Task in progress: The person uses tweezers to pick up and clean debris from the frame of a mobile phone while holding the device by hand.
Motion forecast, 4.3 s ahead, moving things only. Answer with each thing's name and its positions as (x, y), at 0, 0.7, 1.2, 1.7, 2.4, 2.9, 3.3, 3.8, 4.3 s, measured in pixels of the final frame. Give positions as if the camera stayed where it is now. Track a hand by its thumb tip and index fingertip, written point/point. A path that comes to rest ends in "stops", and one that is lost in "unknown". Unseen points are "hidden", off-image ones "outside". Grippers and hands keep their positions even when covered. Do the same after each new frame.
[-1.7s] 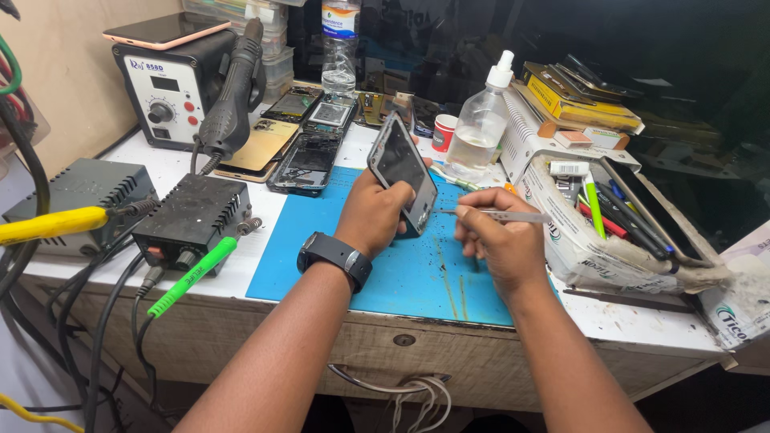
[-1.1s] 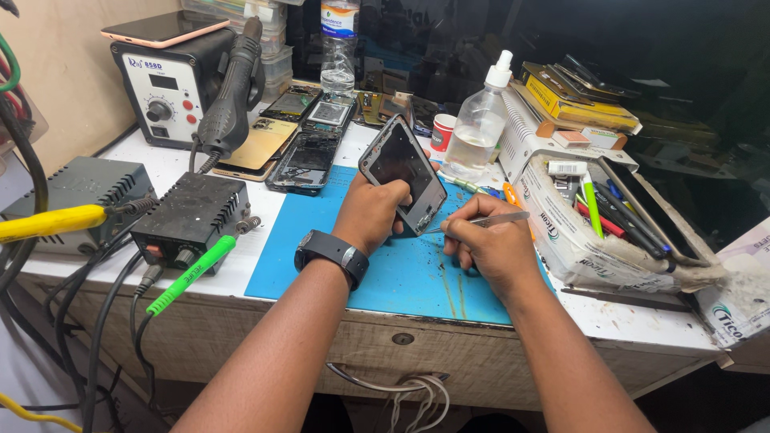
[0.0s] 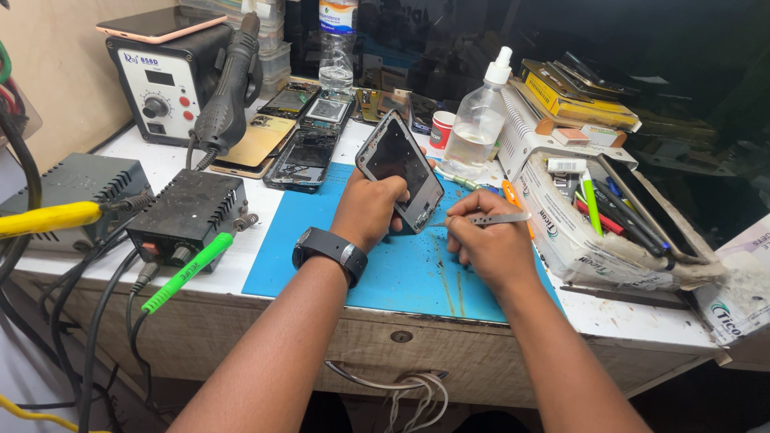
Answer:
left hand: (400, 187)/(405, 194) (400, 188)/(403, 197) (401, 187)/(404, 194) (401, 187)/(406, 192) (397, 185)/(412, 173) (394, 180)/(395, 181) (394, 181)/(392, 177) stops
right hand: (447, 219)/(450, 219) (448, 219)/(443, 217) (453, 221)/(440, 218) (448, 218)/(436, 216) (452, 216)/(439, 213) (448, 220)/(435, 220) stops

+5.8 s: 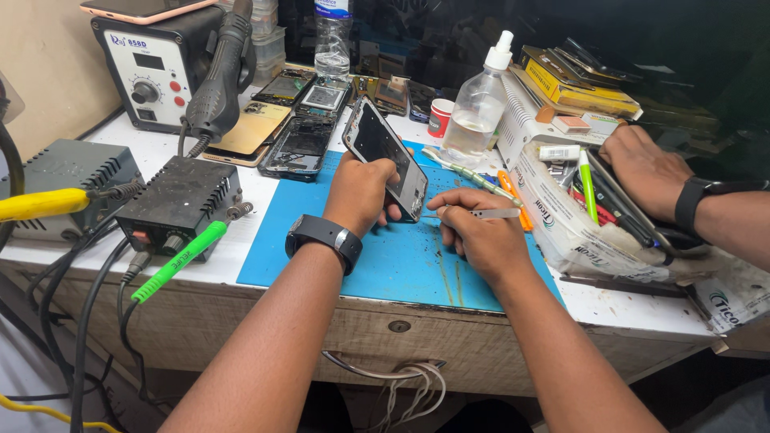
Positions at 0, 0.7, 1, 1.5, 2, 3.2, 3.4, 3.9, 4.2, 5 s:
metal tweezers: (472, 214) (473, 213) (474, 213) (473, 213) (475, 213) (476, 213) (475, 213) (481, 199) (478, 194) (474, 212)
left hand: (391, 169)/(392, 168) (392, 168)/(387, 167) (391, 168)/(389, 168) (392, 170)/(387, 167) (393, 168)/(389, 169) (393, 169)/(389, 168) (394, 169)/(390, 169) (393, 168)/(394, 167) (397, 165)/(404, 156) (393, 170)/(398, 180)
right hand: (446, 213)/(432, 211) (447, 212)/(431, 211) (446, 213)/(431, 212) (447, 213)/(432, 211) (447, 213)/(432, 213) (448, 213)/(433, 212) (449, 215)/(433, 213) (448, 200)/(445, 188) (443, 201)/(447, 200) (434, 219)/(443, 222)

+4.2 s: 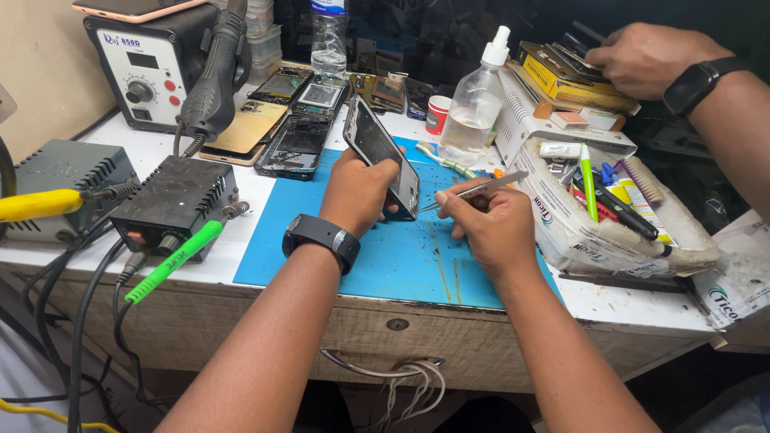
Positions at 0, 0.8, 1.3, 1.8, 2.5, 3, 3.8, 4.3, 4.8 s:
metal tweezers: (474, 191) (470, 210) (469, 211) (467, 210) (470, 211) (463, 221) stops
left hand: (393, 163)/(399, 153) (388, 168)/(393, 178) (388, 168)/(392, 180) (386, 167)/(392, 179) (382, 165)/(384, 178) stops
right hand: (438, 198)/(443, 198) (430, 216)/(439, 220) (431, 217)/(441, 219) (430, 214)/(439, 217) (432, 217)/(442, 219) (432, 223)/(439, 222) stops

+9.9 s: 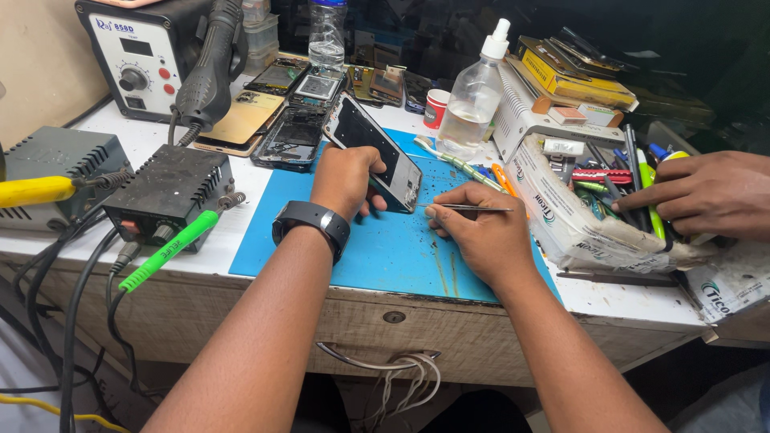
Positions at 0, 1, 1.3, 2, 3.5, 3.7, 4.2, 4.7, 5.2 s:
metal tweezers: (464, 208) (464, 210) (462, 210) (462, 210) (467, 207) (464, 206) (462, 206) (481, 204) (472, 209)
left hand: (377, 159)/(382, 173) (377, 157)/(384, 172) (378, 157)/(383, 172) (378, 157)/(384, 172) (386, 164)/(390, 164) (386, 162)/(391, 170) (384, 160)/(390, 173) (385, 160)/(391, 166) (387, 167)/(403, 138)

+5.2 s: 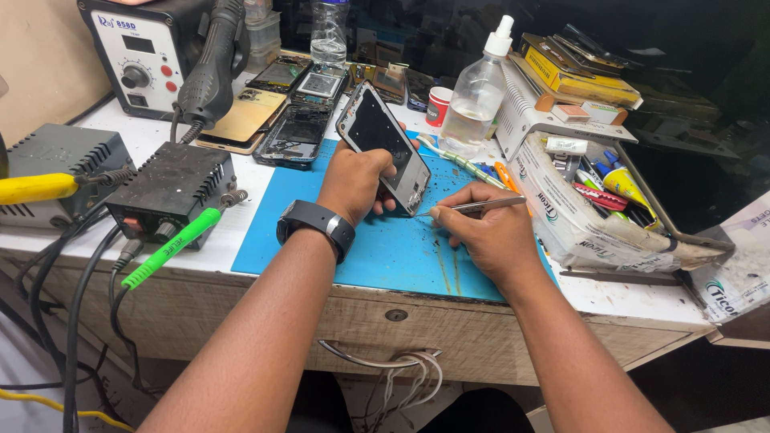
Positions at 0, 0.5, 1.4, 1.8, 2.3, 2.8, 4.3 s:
left hand: (387, 164)/(404, 136) (387, 165)/(404, 135) (384, 160)/(398, 144) (379, 159)/(394, 148) (384, 160)/(399, 164) (384, 159)/(401, 160) (387, 165)/(404, 152)

